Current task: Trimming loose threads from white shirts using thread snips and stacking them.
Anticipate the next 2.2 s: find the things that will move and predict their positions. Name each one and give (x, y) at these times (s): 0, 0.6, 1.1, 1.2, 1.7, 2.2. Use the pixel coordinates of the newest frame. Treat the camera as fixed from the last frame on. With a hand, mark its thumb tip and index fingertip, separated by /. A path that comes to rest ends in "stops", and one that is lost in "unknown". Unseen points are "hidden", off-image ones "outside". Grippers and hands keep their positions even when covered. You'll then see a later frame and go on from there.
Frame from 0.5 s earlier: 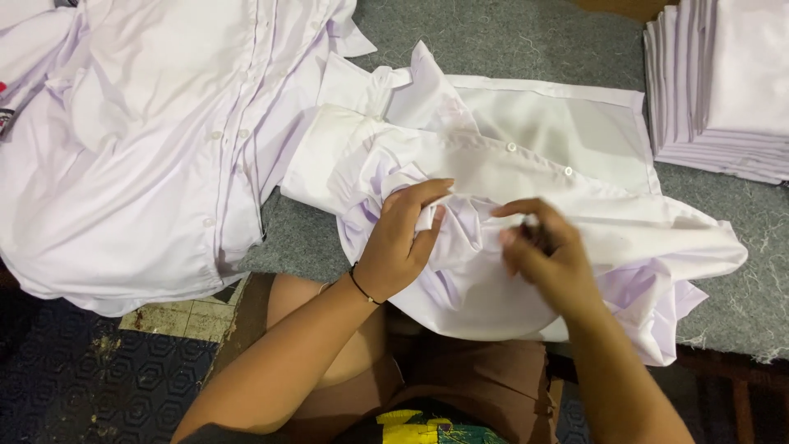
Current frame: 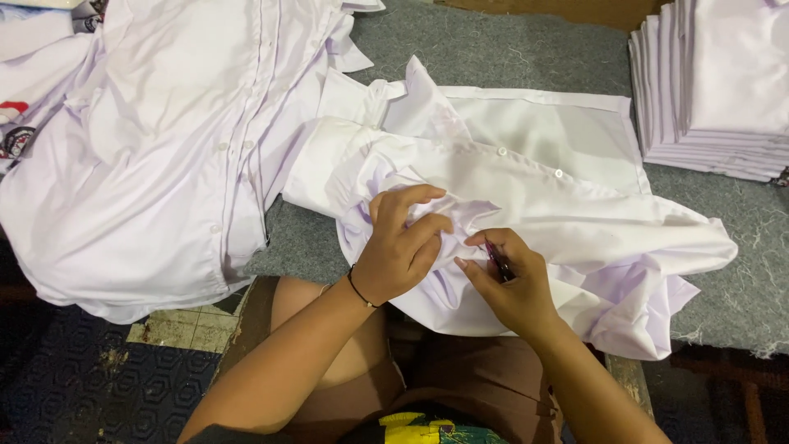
white button-up shirt: (489, 210) (498, 215) (508, 215) (505, 215) (501, 215) (497, 214)
dark purple thread snips: (499, 260) (508, 274) (518, 275) (516, 272) (502, 278) (511, 257)
left hand: (434, 228)/(448, 232) (461, 268)/(465, 259) (488, 273)/(482, 286) (478, 268)/(475, 284) (467, 255)/(467, 268) (468, 259)/(464, 240)
right hand: (463, 263)/(470, 245) (479, 270)/(494, 249) (495, 273)/(497, 254) (497, 269)/(494, 255) (467, 280)/(473, 263) (484, 252)/(483, 253)

